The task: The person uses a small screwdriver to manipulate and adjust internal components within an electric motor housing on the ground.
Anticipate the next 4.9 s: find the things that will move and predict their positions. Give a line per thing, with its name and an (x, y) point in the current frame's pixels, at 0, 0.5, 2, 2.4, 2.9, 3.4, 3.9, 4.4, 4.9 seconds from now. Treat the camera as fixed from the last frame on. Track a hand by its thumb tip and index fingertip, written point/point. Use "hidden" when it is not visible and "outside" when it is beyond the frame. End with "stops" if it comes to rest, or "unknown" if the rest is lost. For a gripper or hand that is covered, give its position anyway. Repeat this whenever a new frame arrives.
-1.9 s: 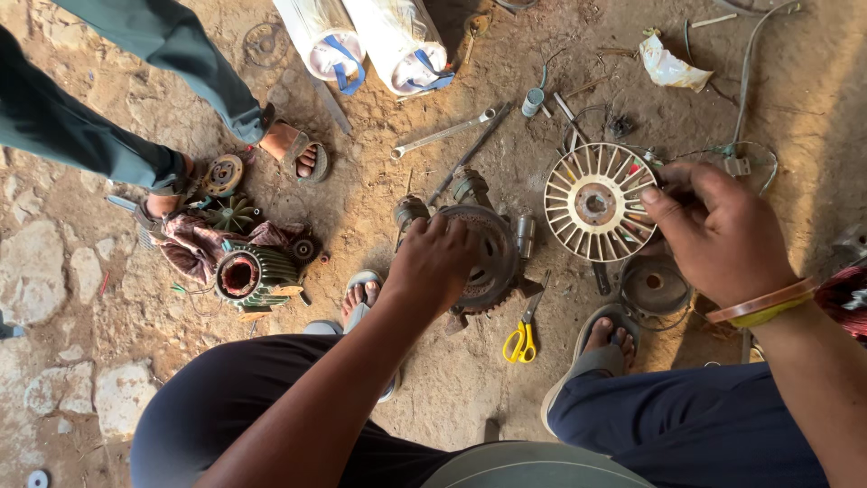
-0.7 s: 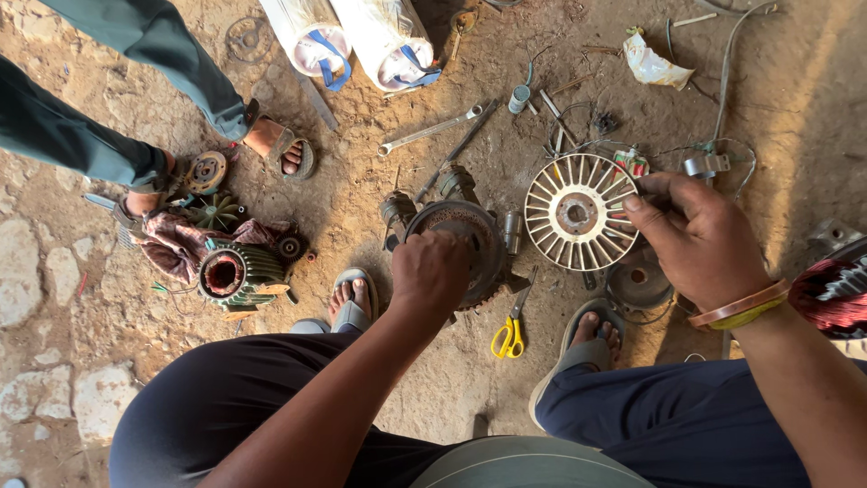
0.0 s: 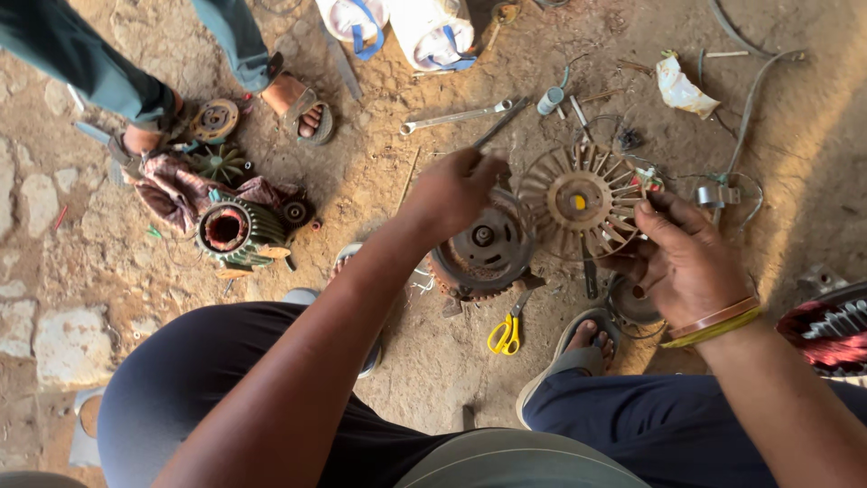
round spoked cooling fan: (580, 202) (504, 235) (500, 247) (500, 242) stops
left hand: (504, 153)/(491, 176) (478, 192)/(487, 189) (464, 240)/(487, 186) (475, 250)/(491, 179) (469, 238)/(498, 172) (480, 236)/(488, 177) (476, 240)/(484, 180) stops
right hand: (644, 211)/(631, 201) (552, 258)/(535, 266) (537, 282)/(526, 302) (533, 279)/(528, 302) (530, 283)/(524, 301) (535, 277)/(533, 297) (535, 275)/(539, 297) (534, 279)/(545, 296) (530, 271)/(543, 283)

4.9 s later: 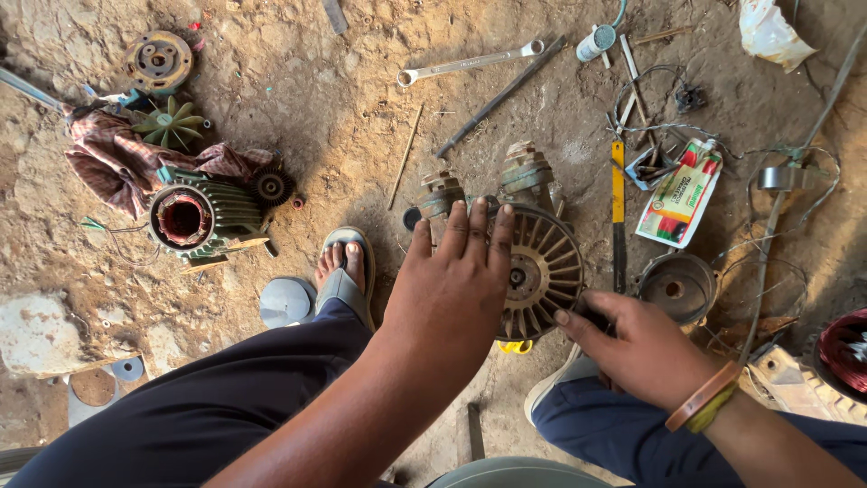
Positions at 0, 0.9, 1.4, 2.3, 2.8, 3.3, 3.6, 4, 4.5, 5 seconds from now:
round spoked cooling fan: (522, 277) (517, 280) (509, 279) (509, 266) (502, 310) (519, 290) (516, 282) (519, 289) (518, 297) (514, 263)
short steel pipe: hidden hidden hidden hidden (547, 213) (547, 213) (562, 219) (580, 238) (672, 258) outside
left hand: (487, 291)/(501, 204) (452, 196)/(404, 228) (460, 198)/(412, 231) (466, 191)/(416, 218) (472, 356)/(476, 252) (488, 319)/(519, 232) (511, 313)/(501, 217) (504, 320)/(517, 216) (479, 329)/(508, 220) (466, 297)/(499, 197)
right hand: (554, 317)/(568, 322) (561, 192)/(564, 210) (541, 200)/(555, 221) (548, 195)/(558, 205) (596, 282)/(602, 277) (562, 253)/(536, 219) (544, 242)/(555, 221) (557, 274)/(567, 239) (645, 260)/(670, 234) outside

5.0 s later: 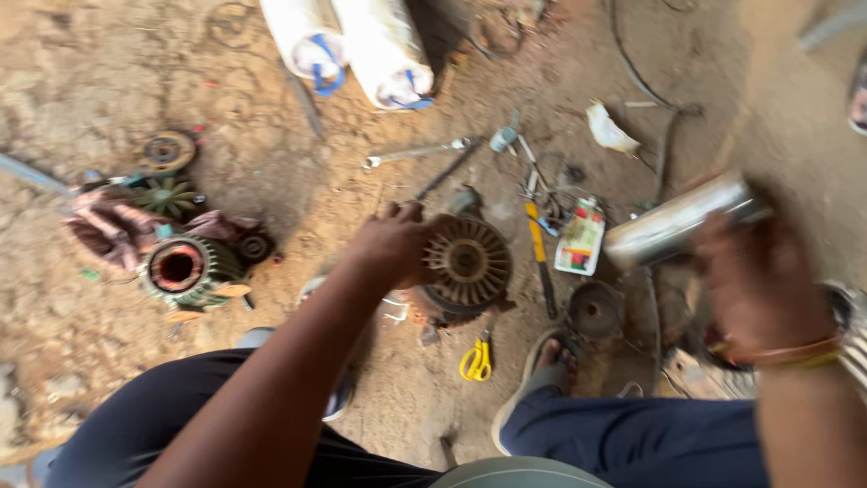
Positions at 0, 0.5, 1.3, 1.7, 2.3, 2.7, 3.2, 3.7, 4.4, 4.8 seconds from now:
short steel pipe: (684, 221) (494, 235) (482, 240) (485, 234) (485, 236) (504, 224) (499, 229) (490, 249) (483, 250) (483, 255)
left hand: (434, 287)/(451, 217) (444, 294)/(464, 217) (449, 290)/(466, 210) (449, 291)/(464, 213) (450, 287)/(467, 216) (442, 276)/(466, 218) (442, 279)/(465, 214) (448, 271)/(469, 212) (446, 288)/(466, 214) (444, 283)/(466, 215)
right hand: (705, 222)/(702, 194) (488, 255)/(505, 217) (471, 259)/(492, 217) (480, 248)/(499, 217) (482, 249)/(506, 212) (489, 246)/(509, 219) (486, 249)/(509, 213) (486, 262)/(505, 231) (481, 262)/(498, 216) (473, 267)/(491, 225)

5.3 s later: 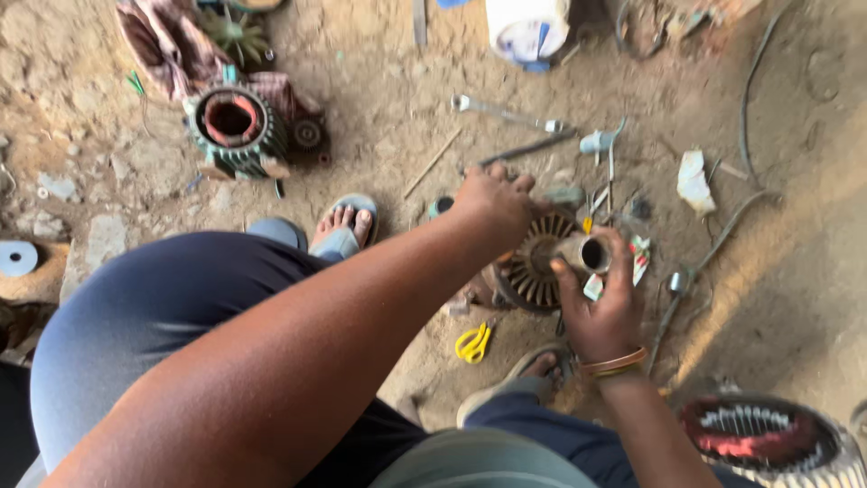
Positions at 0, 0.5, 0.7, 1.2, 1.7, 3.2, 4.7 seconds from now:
round spoked cooling fan: (543, 258) (541, 261) (547, 255) (547, 264) (541, 270) (567, 271) (576, 265)
short steel pipe: (583, 252) (577, 252) (611, 250) (593, 251) (587, 259) (805, 342) outside
left hand: (503, 264)/(557, 203) (506, 266)/(558, 203) (503, 268)/(557, 204) (508, 261)/(559, 205) (503, 260)/(551, 207) (581, 299)/(607, 244) (574, 275)/(602, 226)
right hand: (560, 263)/(600, 229) (560, 260)/(604, 224) (585, 262)/(639, 230) (564, 259)/(613, 223) (563, 264)/(607, 229) (824, 345)/(837, 336) outside

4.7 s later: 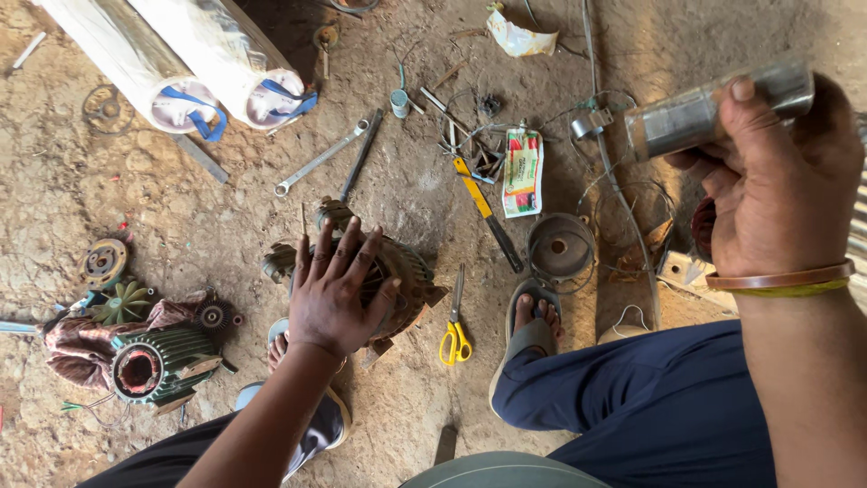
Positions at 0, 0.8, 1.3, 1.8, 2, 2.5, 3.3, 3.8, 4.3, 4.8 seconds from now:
round spoked cooling fan: (385, 275) (339, 297) (329, 307) (340, 303) (347, 306) (339, 307) (348, 303) stops
short steel pipe: (718, 111) (481, 250) (319, 307) (325, 297) (296, 306) (325, 306) (353, 289) (286, 308) (373, 277) (491, 254)
left hand: (392, 283)/(376, 226) (332, 339)/(306, 256) (337, 345)/(303, 258) (341, 351)/(312, 258) (333, 354)/(320, 259) (327, 350)/(315, 258) (332, 344)/(322, 259) (334, 349)/(325, 258) (345, 362)/(323, 263) (372, 343)/(360, 263)
right hand: (740, 96)/(756, 90) (486, 255)/(491, 219) (316, 331)/(311, 279) (319, 321)/(320, 275) (300, 322)/(285, 280) (323, 329)/(322, 282) (350, 319)/(358, 265) (267, 347)/(279, 288) (375, 308)/(380, 279) (493, 272)/(498, 255)

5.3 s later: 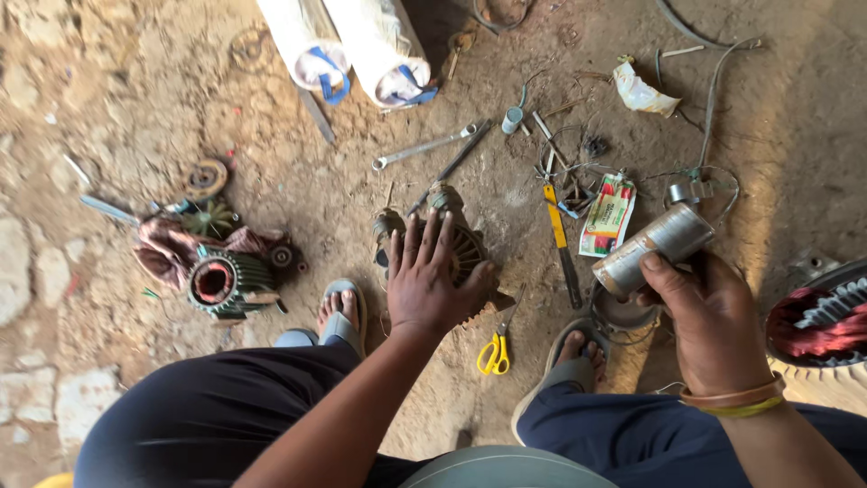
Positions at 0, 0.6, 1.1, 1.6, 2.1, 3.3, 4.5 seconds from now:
round spoked cooling fan: (459, 258) (438, 269) (434, 269) (409, 273) (408, 272) (434, 239) (435, 238)
short steel pipe: (653, 251) (660, 256) (644, 260) (603, 256) (617, 244) (597, 251) (592, 250)
left hand: (486, 268)/(445, 211) (464, 304)/(481, 250) (475, 282)/(467, 236) (477, 261)/(445, 218) (486, 259)/(439, 217) (450, 294)/(443, 195) (462, 288)/(442, 191)
right hand: (657, 262)/(649, 247) (673, 260)/(655, 254) (654, 263)/(641, 255) (608, 256)/(595, 262) (585, 219)/(581, 212) (599, 255)/(592, 250) (595, 255)/(589, 251)

